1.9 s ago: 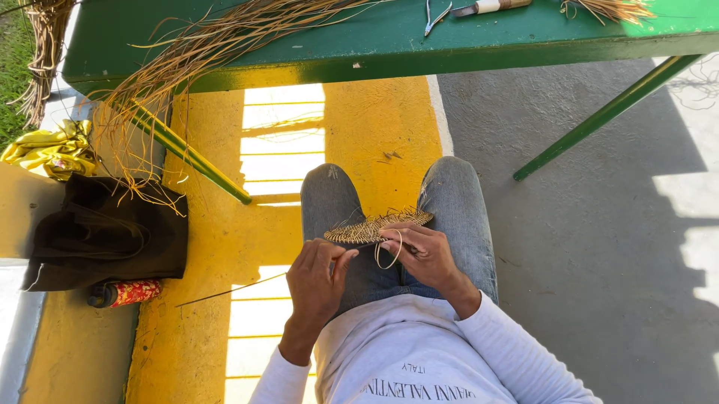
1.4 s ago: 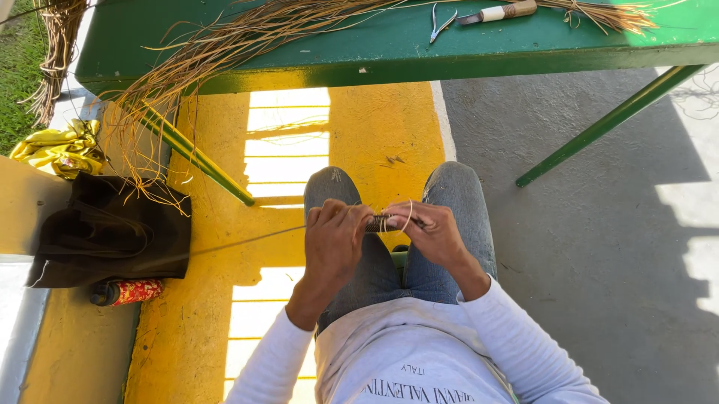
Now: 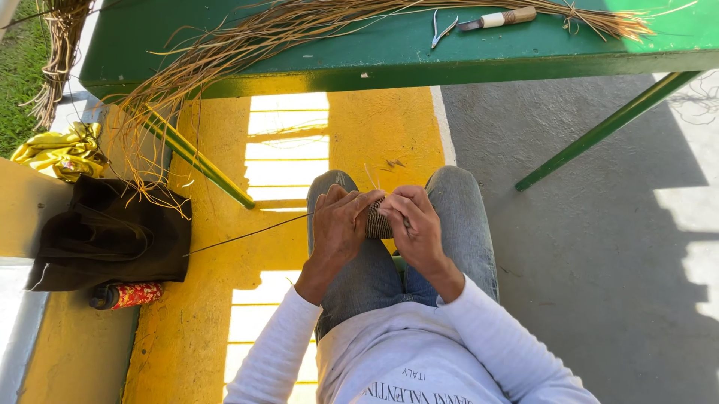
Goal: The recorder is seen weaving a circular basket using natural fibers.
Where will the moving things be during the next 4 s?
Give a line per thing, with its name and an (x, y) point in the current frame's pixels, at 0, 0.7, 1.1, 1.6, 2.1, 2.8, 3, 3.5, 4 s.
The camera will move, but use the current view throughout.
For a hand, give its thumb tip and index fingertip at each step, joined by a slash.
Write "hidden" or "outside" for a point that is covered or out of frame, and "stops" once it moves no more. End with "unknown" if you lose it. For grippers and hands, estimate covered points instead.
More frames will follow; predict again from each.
wooden-handled awl: hidden (470, 233) (420, 203) (418, 201) (420, 201) (409, 208) (407, 199) (402, 179) (403, 218)
pale weaving fiber strand: (372, 183) (404, 220) (412, 211) (415, 211) (415, 211) (400, 210) (397, 197) (381, 179) (369, 186)
left hand: (369, 209)/(381, 193) (376, 213)/(376, 203) (369, 216)/(371, 206) (370, 216)/(373, 196) (370, 218)/(373, 200) (374, 214)/(374, 203) (368, 208)/(373, 196) (369, 211)/(382, 192) (365, 202)/(374, 189)
right hand: (385, 208)/(385, 202) (449, 205)/(461, 196) (393, 193)/(389, 187) (394, 192)/(391, 191) (396, 194)/(393, 191) (382, 202)/(380, 199) (389, 211)/(390, 194) (378, 182)/(379, 179) (382, 205)/(379, 200)

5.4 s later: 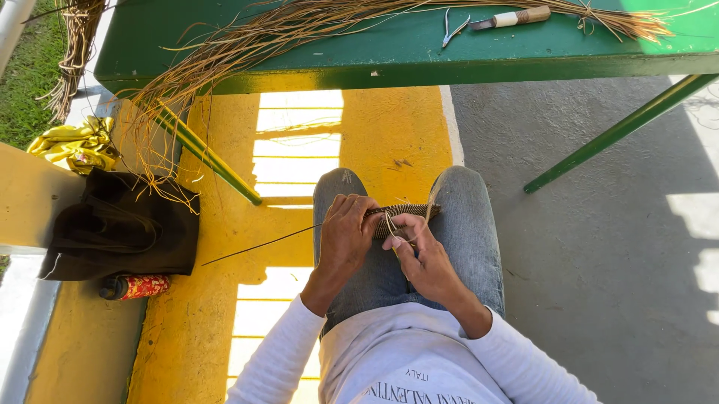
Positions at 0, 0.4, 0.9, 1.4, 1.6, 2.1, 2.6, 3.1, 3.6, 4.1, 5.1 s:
wooden-handled awl: (404, 238) (414, 247) (421, 246) (424, 243) (436, 223) (466, 205) (432, 203) (434, 203) (433, 205) (432, 206) (422, 223)
pale weaving fiber strand: (392, 228) (396, 246) (435, 260) (400, 231) (441, 201) (429, 220) (421, 215) (422, 214) (422, 215) (421, 216) (404, 219)
left hand: (381, 214)/(374, 207) (388, 223)/(382, 217) (402, 229)/(396, 225) (394, 216)/(389, 210) (391, 217)/(387, 212) (389, 217)/(392, 206) (389, 222)/(389, 202) (392, 225)/(390, 212) (391, 226)/(389, 215) (390, 226)/(389, 214) (382, 231)/(373, 231)
right hand: (397, 239)/(397, 220) (403, 248)/(404, 226) (409, 250)/(409, 225) (400, 237)/(410, 220) (407, 214)/(413, 209) (441, 194)/(449, 180) (403, 198)/(403, 194) (405, 201)/(406, 197) (406, 202)/(408, 198) (405, 202)/(407, 198) (396, 222)/(397, 216)

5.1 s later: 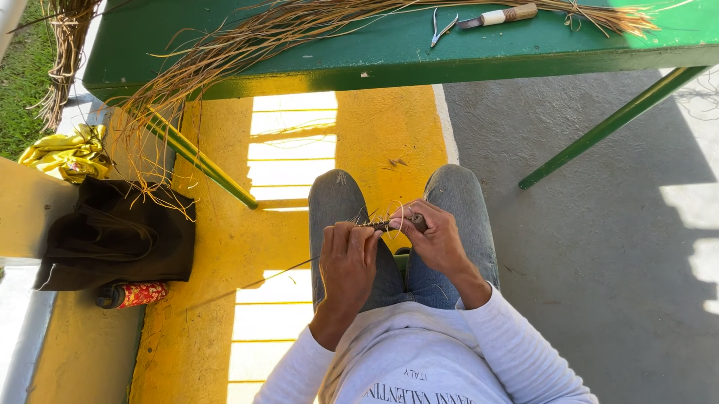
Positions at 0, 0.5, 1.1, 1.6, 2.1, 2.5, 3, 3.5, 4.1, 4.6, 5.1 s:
small round woven basket: (383, 227) (390, 223) (394, 218) (386, 220) (391, 220) (388, 218) (384, 223) (395, 218) stops
wooden-handled awl: (418, 222) (424, 228) (425, 180) (421, 204) (408, 174) (424, 209) (424, 220) (488, 234) (425, 195) (419, 200) (427, 224)
pale weaving fiber strand: (400, 219) (410, 199) (397, 172) (378, 181) (392, 181) (375, 187) (384, 193) (417, 217) (415, 206) (412, 212) (413, 205)
left hand: (378, 232)/(369, 232) (384, 214)/(384, 208) (382, 214)/(398, 200) (372, 211)/(385, 196) (378, 219)/(391, 206) (372, 212)/(385, 199) (376, 213)/(386, 198) (387, 209)/(389, 194) (382, 212)/(379, 197) (383, 216)/(380, 203) (386, 206)/(387, 198)
right hand: (392, 222)/(393, 216) (399, 217)/(402, 209) (396, 184)/(398, 180) (399, 199)/(403, 190) (384, 184)/(383, 188) (398, 206)/(400, 195) (398, 211)/(398, 206) (450, 222)/(453, 215) (400, 191)/(396, 186) (395, 202)/(396, 201) (406, 217)/(407, 198)

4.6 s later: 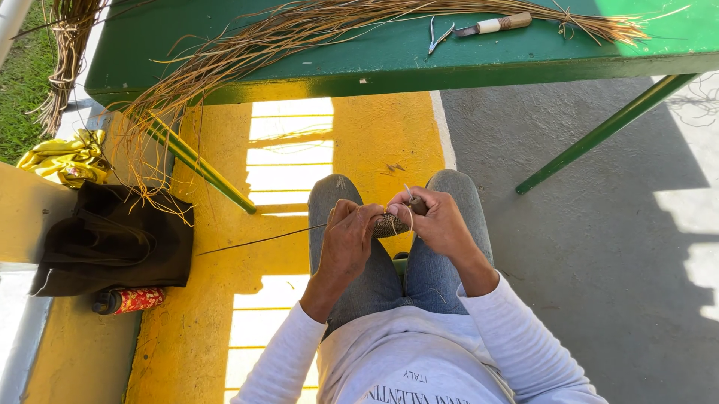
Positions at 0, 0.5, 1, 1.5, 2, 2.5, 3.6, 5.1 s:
wooden-handled awl: (417, 205) (425, 228) (423, 194) (415, 229) (449, 229) (459, 205) (432, 205) (429, 233)
pale weaving fiber strand: (410, 217) (411, 209) (401, 185) (388, 190) (403, 217) (402, 222) (424, 216) (412, 204)
left hand: (381, 221)/(379, 208) (384, 211)/(385, 203) (389, 220)/(398, 203) (381, 218)/(396, 201) (380, 220)/(394, 203) (389, 216)/(387, 207) (390, 218)/(389, 211) (391, 219)/(392, 211)
right hand: (393, 207)/(395, 206) (404, 222)/(405, 203) (401, 196)/(403, 191) (394, 220)/(398, 210) (423, 217)/(422, 211) (436, 197)/(436, 185) (406, 207)/(403, 210) (409, 220)/(414, 212)

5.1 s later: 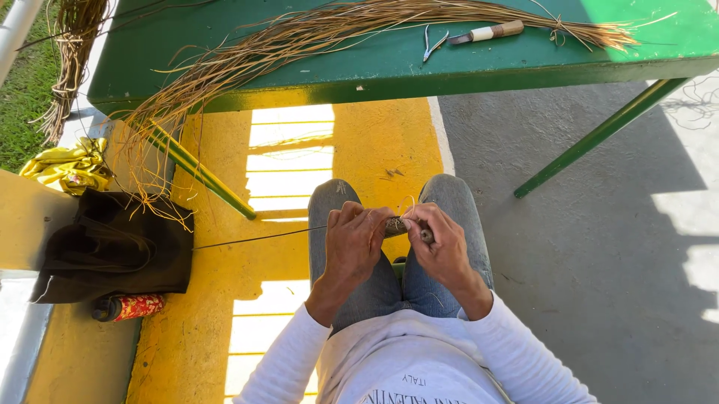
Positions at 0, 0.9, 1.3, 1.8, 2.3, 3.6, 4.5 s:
wooden-handled awl: (426, 235) (426, 230) (444, 227) (480, 224) (439, 209) (437, 214) (421, 237)
pale weaving fiber strand: (409, 206) (399, 191) (415, 210) (418, 217) (414, 211) (424, 220) (400, 216)
left hand: (387, 222)/(389, 213) (389, 219)/(405, 202) (389, 214)/(405, 197) (393, 217)/(395, 203) (388, 219)/(389, 208) (394, 229)/(392, 219) (392, 213)/(389, 206)
right hand: (406, 222)/(410, 214) (403, 218)/(409, 209) (415, 215)/(418, 210) (447, 215)/(449, 208) (412, 200)/(410, 193) (411, 214)/(404, 220) (402, 224)/(406, 217)

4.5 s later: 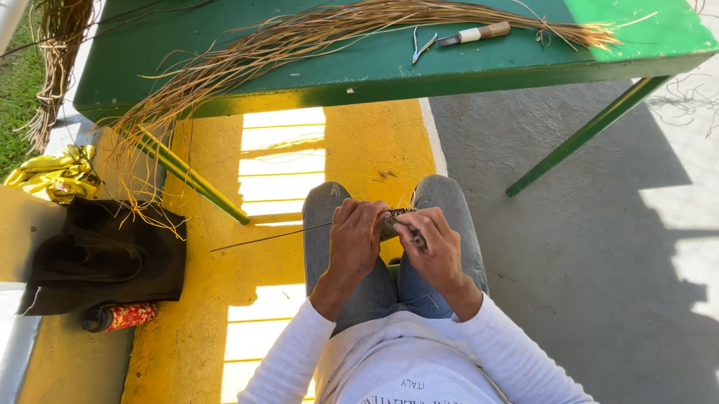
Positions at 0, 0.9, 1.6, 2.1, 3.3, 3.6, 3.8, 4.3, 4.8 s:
small round woven basket: (390, 223) (394, 226) (394, 227) (396, 227) (398, 226) (403, 226) stops
wooden-handled awl: (418, 239) (440, 225) (434, 213) (437, 214) (431, 235) (449, 229) (465, 230) (454, 216) (451, 216)
pale weaving fiber strand: (397, 219) (407, 214) (414, 212) (419, 214) (410, 206) (417, 211) (421, 215) (421, 214) (429, 216)
left hand: (388, 216)/(385, 209) (391, 219)/(385, 215) (385, 225)/(385, 215) (391, 227)/(387, 217) (399, 216)/(396, 213) (404, 220)/(401, 217) (405, 223)/(402, 218) (399, 225)/(399, 214) (400, 230)/(401, 218)
right hand: (399, 227)/(403, 219) (414, 210)/(416, 207) (409, 201)/(408, 191) (412, 205)/(409, 200) (407, 220)/(410, 213) (425, 219)/(424, 215) (437, 216)/(437, 212) (430, 204)/(425, 193) (424, 208)/(423, 201)

